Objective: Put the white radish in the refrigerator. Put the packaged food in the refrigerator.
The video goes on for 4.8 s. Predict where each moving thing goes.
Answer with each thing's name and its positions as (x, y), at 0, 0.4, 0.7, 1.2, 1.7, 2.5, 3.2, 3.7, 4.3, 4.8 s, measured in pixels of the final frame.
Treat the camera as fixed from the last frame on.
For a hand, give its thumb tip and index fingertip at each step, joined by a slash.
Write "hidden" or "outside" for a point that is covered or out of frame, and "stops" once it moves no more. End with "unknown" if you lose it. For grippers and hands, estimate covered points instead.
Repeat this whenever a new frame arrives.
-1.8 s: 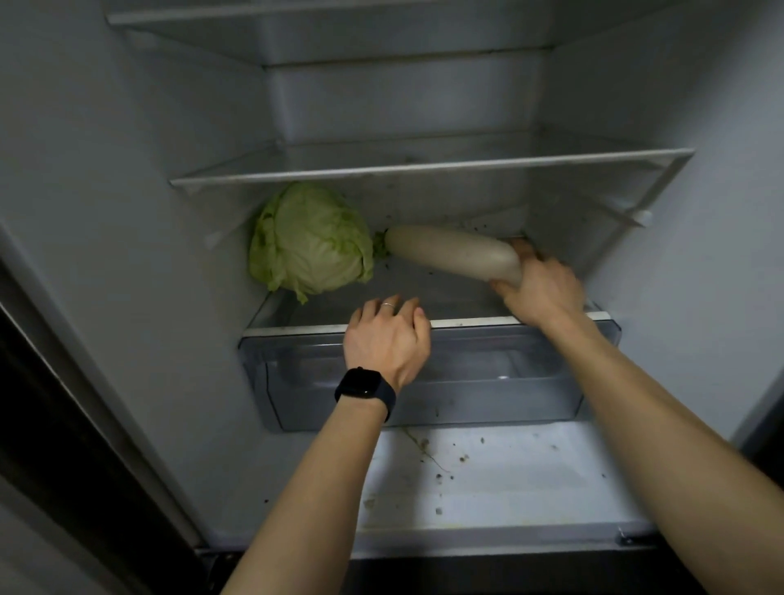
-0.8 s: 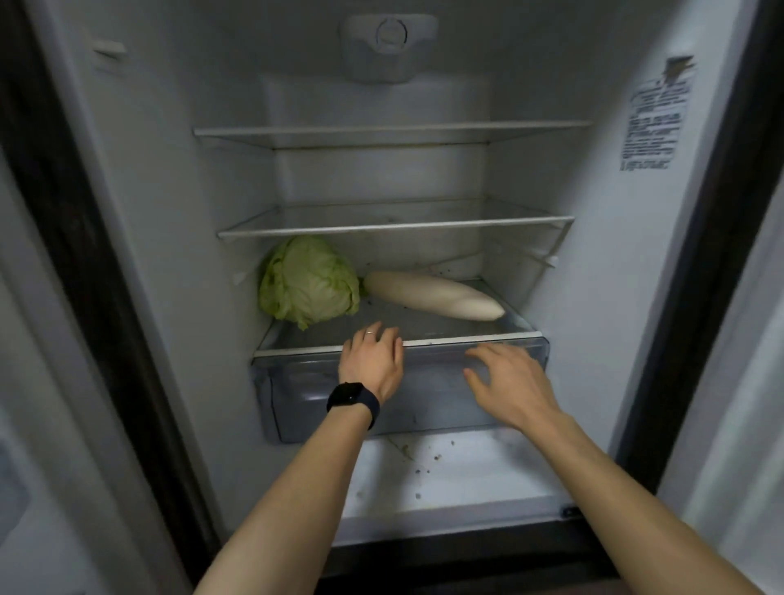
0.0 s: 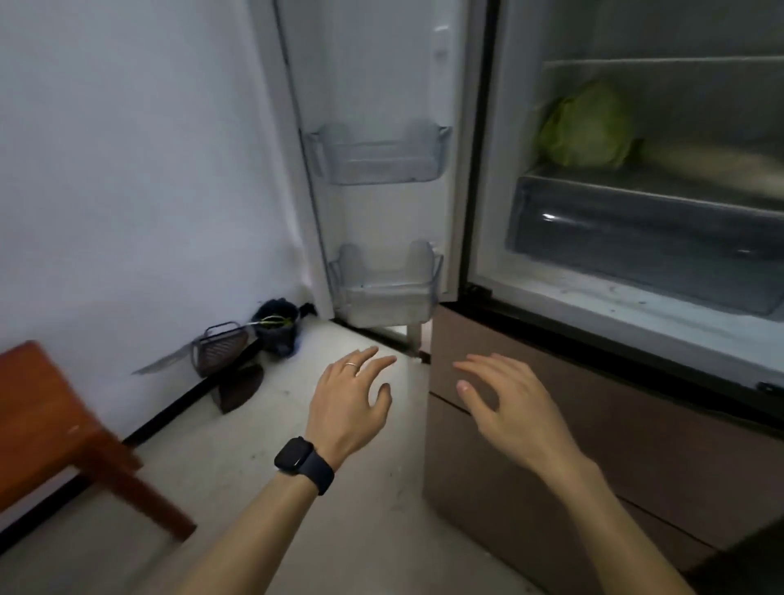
left hand: (384, 389)/(390, 360) outside outside outside outside outside outside outside outside outside
right hand: (461, 382)/(455, 362) (76, 496)/(87, 463) outside outside outside outside outside outside outside outside

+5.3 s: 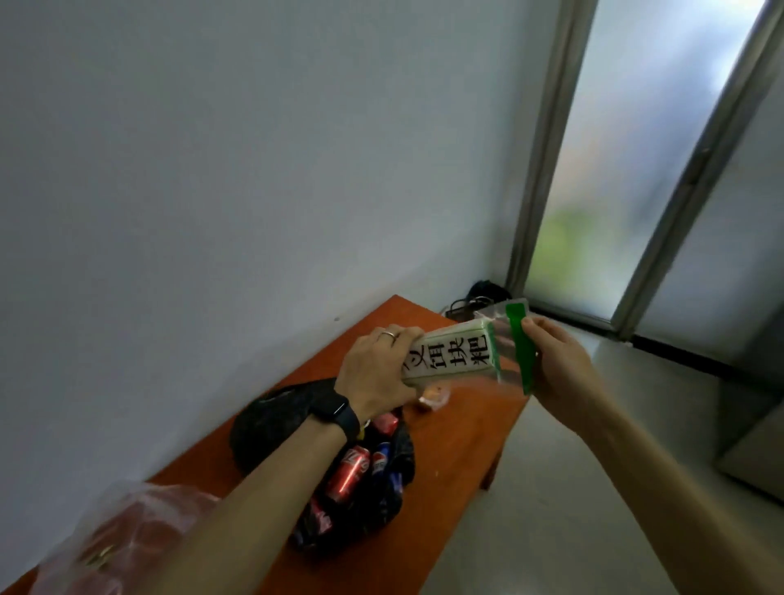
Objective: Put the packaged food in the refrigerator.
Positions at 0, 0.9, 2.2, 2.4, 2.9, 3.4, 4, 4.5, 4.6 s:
green and white food packet: (461, 353) outside outside outside outside outside outside outside outside
left hand: (426, 388)/(420, 333) outside outside outside outside outside outside outside outside
right hand: (522, 324)/(504, 327) outside outside outside outside outside outside outside outside

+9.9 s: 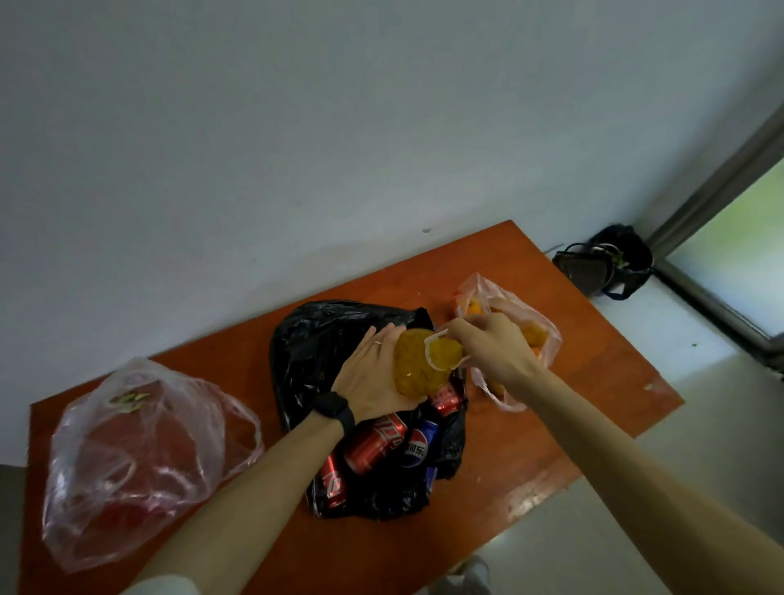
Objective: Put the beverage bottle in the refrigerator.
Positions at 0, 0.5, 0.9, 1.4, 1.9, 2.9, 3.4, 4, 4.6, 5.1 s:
orange juice bottle with yellow cap: (419, 362) (442, 318) (664, 280) hidden hidden hidden hidden hidden hidden hidden
left hand: (428, 401)/(402, 325) (477, 310)/(420, 260) (735, 243)/(671, 211) unknown
right hand: (446, 327)/(457, 347) (523, 307)/(526, 291) (623, 379)/(722, 300) unknown

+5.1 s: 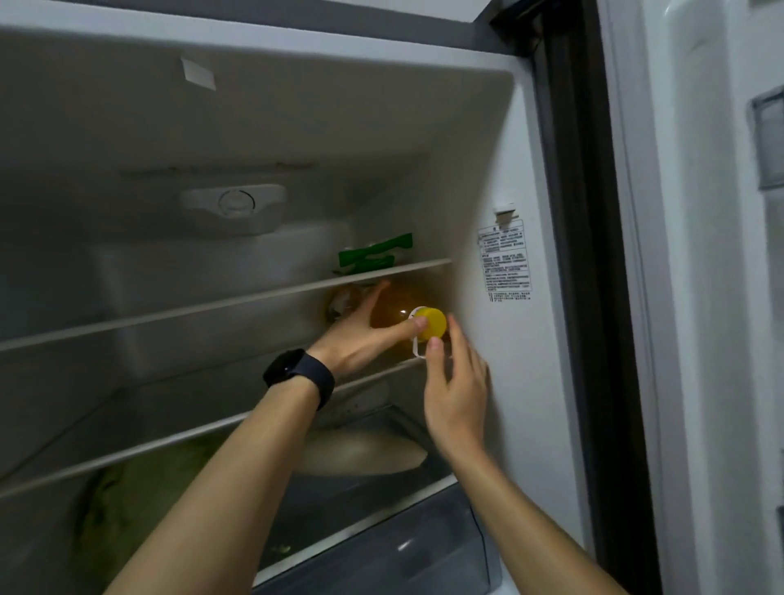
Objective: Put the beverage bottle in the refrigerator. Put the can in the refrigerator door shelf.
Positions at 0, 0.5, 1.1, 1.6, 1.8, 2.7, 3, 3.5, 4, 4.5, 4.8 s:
orange juice bottle with yellow cap: (390, 312) (378, 308) stops
left hand: (425, 319)/(390, 278) (417, 327)/(377, 283) (382, 327)/(366, 299) outside/(342, 589) outside unknown
right hand: (435, 339)/(451, 309) (418, 370)/(447, 319) (422, 381)/(441, 320) outside outside unknown

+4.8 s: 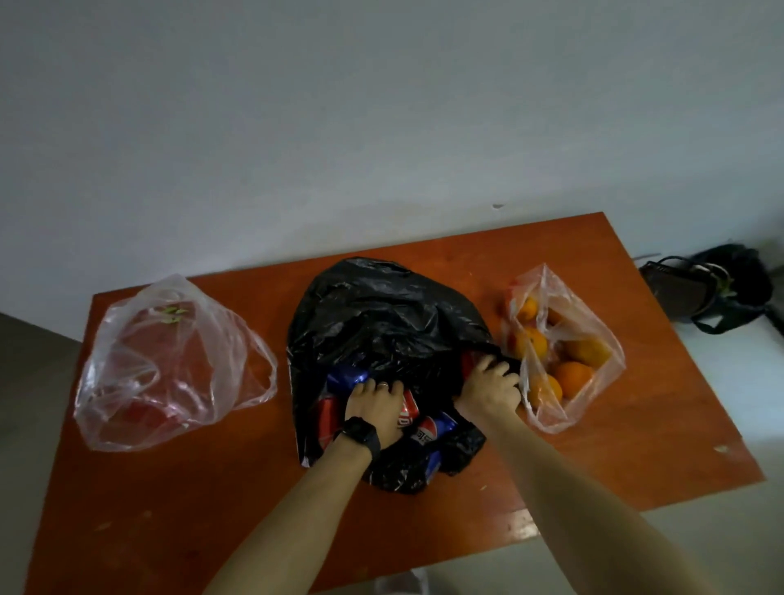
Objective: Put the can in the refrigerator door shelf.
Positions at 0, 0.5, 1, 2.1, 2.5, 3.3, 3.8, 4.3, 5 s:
red cola can: (399, 409) (422, 391) outside hidden hidden hidden hidden hidden hidden
red cola can: (472, 371) (487, 397) outside hidden hidden hidden hidden hidden hidden
left hand: (399, 427)/(392, 385) (430, 420)/(423, 369) outside unknown
right hand: (452, 394)/(494, 358) (478, 423)/(509, 375) outside unknown

